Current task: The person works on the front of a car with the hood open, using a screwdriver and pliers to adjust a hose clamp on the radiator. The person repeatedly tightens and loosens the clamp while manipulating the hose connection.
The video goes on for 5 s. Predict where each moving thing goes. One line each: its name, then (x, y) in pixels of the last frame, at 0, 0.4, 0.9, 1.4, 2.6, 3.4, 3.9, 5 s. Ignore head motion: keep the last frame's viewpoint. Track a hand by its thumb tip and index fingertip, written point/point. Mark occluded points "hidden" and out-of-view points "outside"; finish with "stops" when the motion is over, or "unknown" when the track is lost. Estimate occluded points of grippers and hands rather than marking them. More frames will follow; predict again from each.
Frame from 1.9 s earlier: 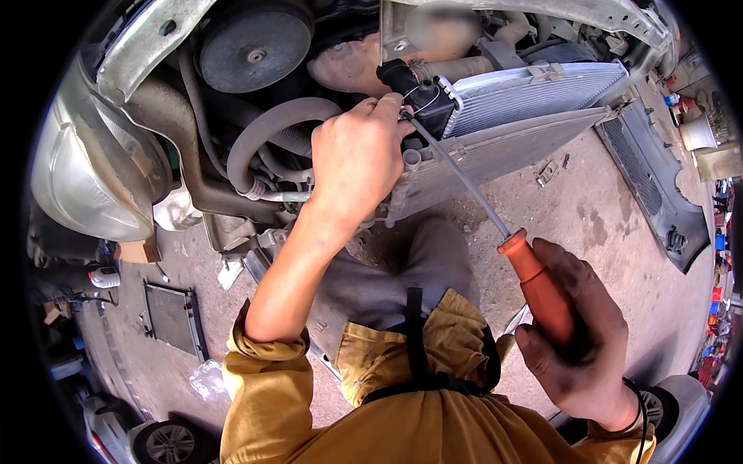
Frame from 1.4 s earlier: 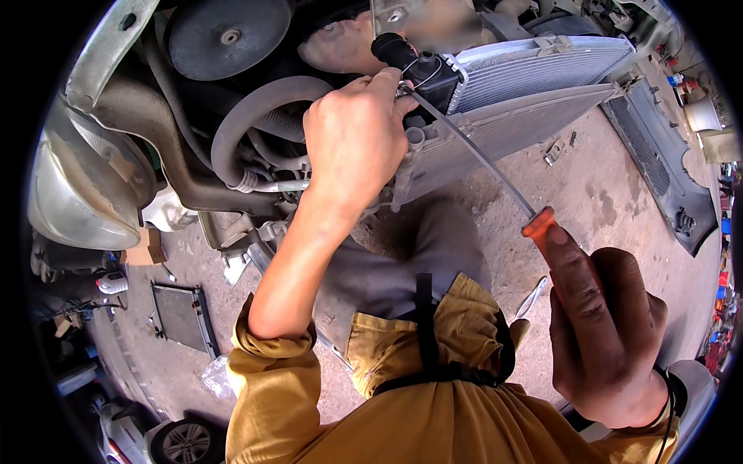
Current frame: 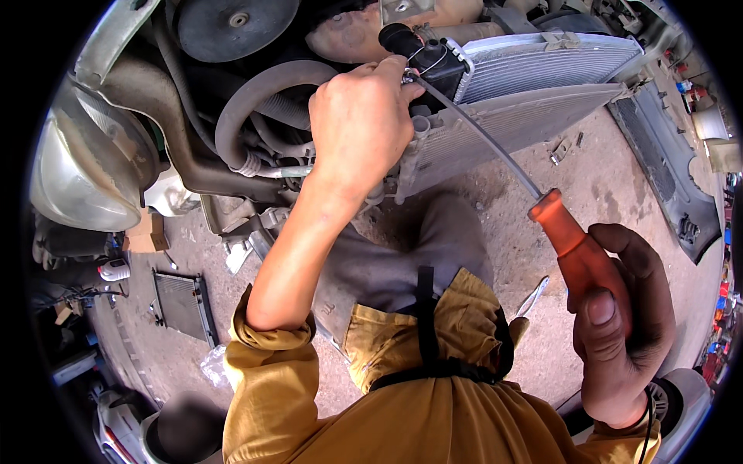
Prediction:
orange-handled screwdriver: (543, 203) (532, 210) (535, 205) (537, 207) (537, 206) (540, 205) (612, 235) (515, 270)
left hand: (412, 85)/(398, 66) (412, 85)/(398, 71) (413, 84)/(396, 72) (414, 85)/(398, 66) (415, 82)/(396, 73) (414, 82)/(398, 69) (404, 93)/(398, 66) (383, 113)/(385, 77)
right hand: (587, 305)/(601, 229) (555, 318)/(562, 255) (561, 329)/(578, 251) (567, 329)/(583, 250) (589, 312)/(599, 234) (610, 303)/(594, 221) (630, 312)/(616, 249) (515, 89)/(517, 75)

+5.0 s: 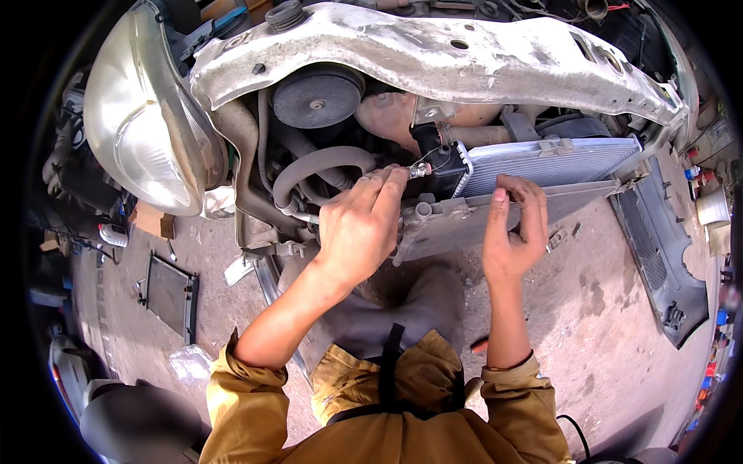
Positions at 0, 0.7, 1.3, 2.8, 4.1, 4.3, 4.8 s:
left hand: (393, 195)/(400, 168) (406, 199)/(402, 170) (410, 188)/(408, 168) (414, 179)/(409, 168) (403, 187)/(406, 184) (403, 176)/(406, 166) (405, 166)/(413, 155)
right hand: (500, 191)/(505, 179) (437, 198)/(437, 180) (472, 161)/(470, 151) (464, 171)/(463, 154) (454, 250)/(452, 236) (445, 249)/(446, 233) (422, 223)/(417, 218)

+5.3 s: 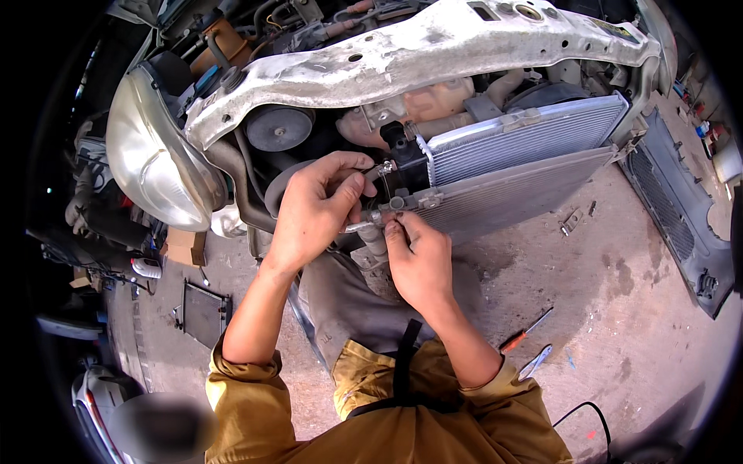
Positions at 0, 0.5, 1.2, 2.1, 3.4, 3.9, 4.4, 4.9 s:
left hand: (361, 177)/(370, 170) (368, 169)/(376, 152) (383, 146)/(384, 138) (373, 152)/(381, 143) (360, 180)/(363, 176) (361, 204)/(367, 199) (380, 208)/(388, 201) (383, 200)/(393, 201)
right hand: (390, 221)/(388, 220) (425, 247)/(414, 242) (411, 275)/(389, 273) (396, 229)/(377, 229) (379, 198)/(365, 199) (384, 200)/(379, 206) (401, 169)/(400, 180) (401, 166)/(398, 181)

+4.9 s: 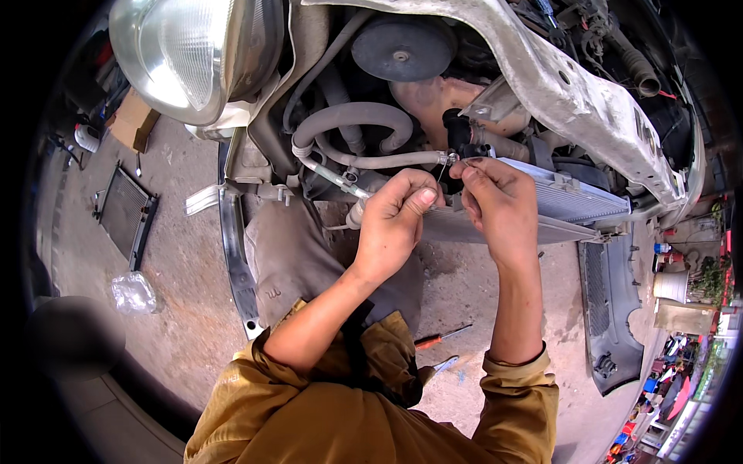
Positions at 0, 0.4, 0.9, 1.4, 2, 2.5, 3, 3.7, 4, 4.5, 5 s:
left hand: (429, 187)/(433, 191) (432, 178)/(438, 186) (443, 190)/(445, 188) (454, 152)/(458, 135) (439, 150)/(440, 146) (434, 151)/(434, 149) (438, 148)/(447, 142) (451, 158)/(466, 160) (449, 162)/(464, 148) (437, 155)/(434, 141) (439, 160)/(426, 142)
right hand: (468, 168)/(453, 178) (458, 149)/(448, 165) (463, 137)/(450, 162) (449, 212)/(458, 196) (445, 183)/(456, 174) (455, 174)/(465, 171) (433, 197)/(444, 180) (425, 186)/(433, 181) (428, 188)/(437, 184) (422, 187)/(433, 182) (424, 183)/(434, 180)

